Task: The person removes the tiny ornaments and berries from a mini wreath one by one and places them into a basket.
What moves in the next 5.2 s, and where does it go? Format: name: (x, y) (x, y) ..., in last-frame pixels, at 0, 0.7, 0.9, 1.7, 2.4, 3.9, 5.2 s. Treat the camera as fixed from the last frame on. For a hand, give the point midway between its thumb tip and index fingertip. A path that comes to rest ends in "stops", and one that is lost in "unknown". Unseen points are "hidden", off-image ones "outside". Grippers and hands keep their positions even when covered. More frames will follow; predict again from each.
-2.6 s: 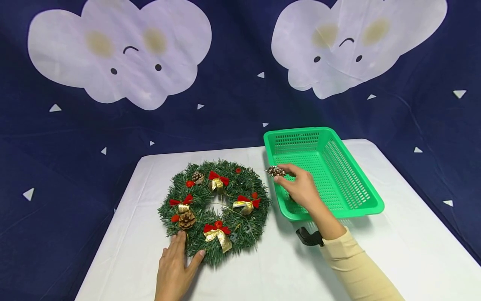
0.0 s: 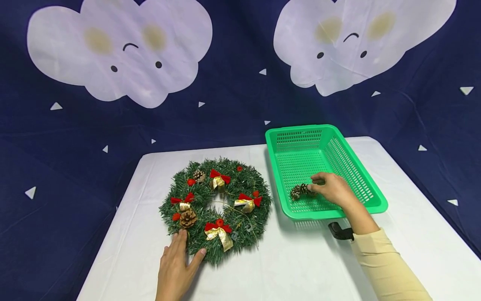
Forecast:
white-tipped pine cone: (305, 189) (311, 208) stops
right hand: (311, 182) (300, 177) (295, 176) (259, 180) (228, 189) (188, 213) (183, 218)

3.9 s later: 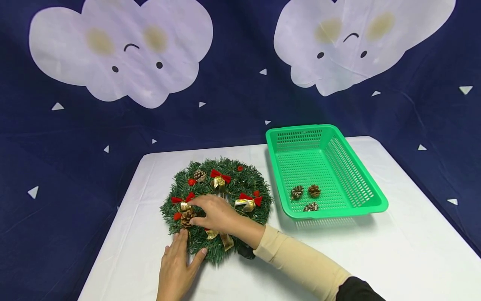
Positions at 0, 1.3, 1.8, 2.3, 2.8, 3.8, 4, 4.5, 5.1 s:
golden-brown pine cone: (188, 217) (189, 217) (191, 215) (196, 206) (202, 197) (246, 181) (258, 176) (279, 173) (294, 175)
right hand: (189, 213) (184, 217) (186, 215) (191, 207) (200, 198) (244, 181) (256, 177) (277, 174) (293, 174)

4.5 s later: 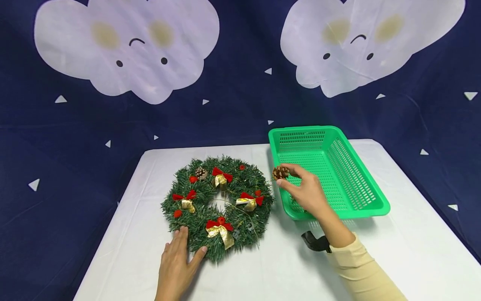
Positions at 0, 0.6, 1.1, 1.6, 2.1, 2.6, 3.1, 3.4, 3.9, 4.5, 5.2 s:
golden-brown pine cone: (281, 173) (296, 175) (302, 179) (308, 178) (310, 182) (308, 189) (305, 192) stops
right hand: (279, 174) (294, 175) (301, 178) (306, 178) (308, 183) (309, 183) (309, 179) (298, 176) (274, 171) (254, 172) (232, 175)

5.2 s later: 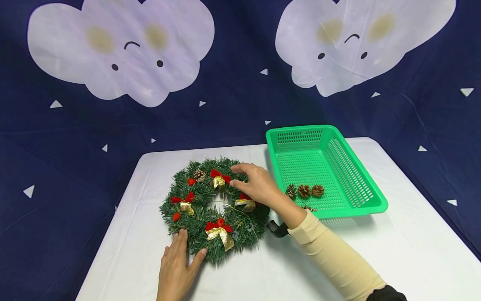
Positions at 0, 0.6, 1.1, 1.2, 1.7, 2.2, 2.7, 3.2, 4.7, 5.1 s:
right hand: (230, 176) (219, 171) (211, 170) (209, 170) (204, 170) (200, 171) (195, 172) (195, 174) (197, 172) (199, 170)

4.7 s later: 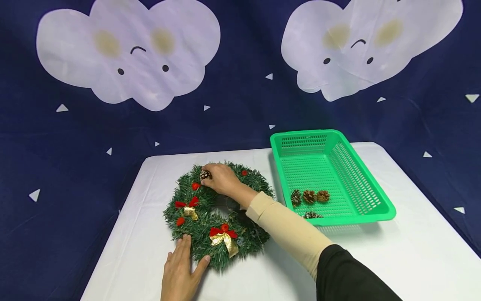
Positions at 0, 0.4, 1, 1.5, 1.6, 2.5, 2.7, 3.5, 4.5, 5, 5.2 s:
white-tipped pine cone: (205, 175) (208, 174) (212, 174) (219, 176) (221, 177) (254, 182) (262, 183) (289, 184) (307, 181) (316, 184) (318, 185)
right hand: (201, 175) (203, 174) (208, 174) (217, 176) (218, 176) (252, 181) (259, 182) (286, 182) (304, 178) (313, 182) (315, 183)

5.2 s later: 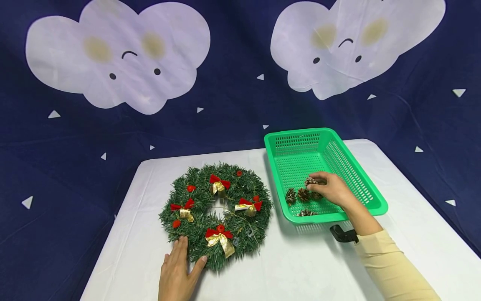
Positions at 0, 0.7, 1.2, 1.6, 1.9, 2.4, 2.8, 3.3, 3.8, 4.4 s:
white-tipped pine cone: (311, 182) (322, 206) stops
right hand: (309, 181) (307, 180) (291, 182) (283, 185) (273, 190) (258, 195) (248, 199) (235, 202) (228, 205) (221, 217)

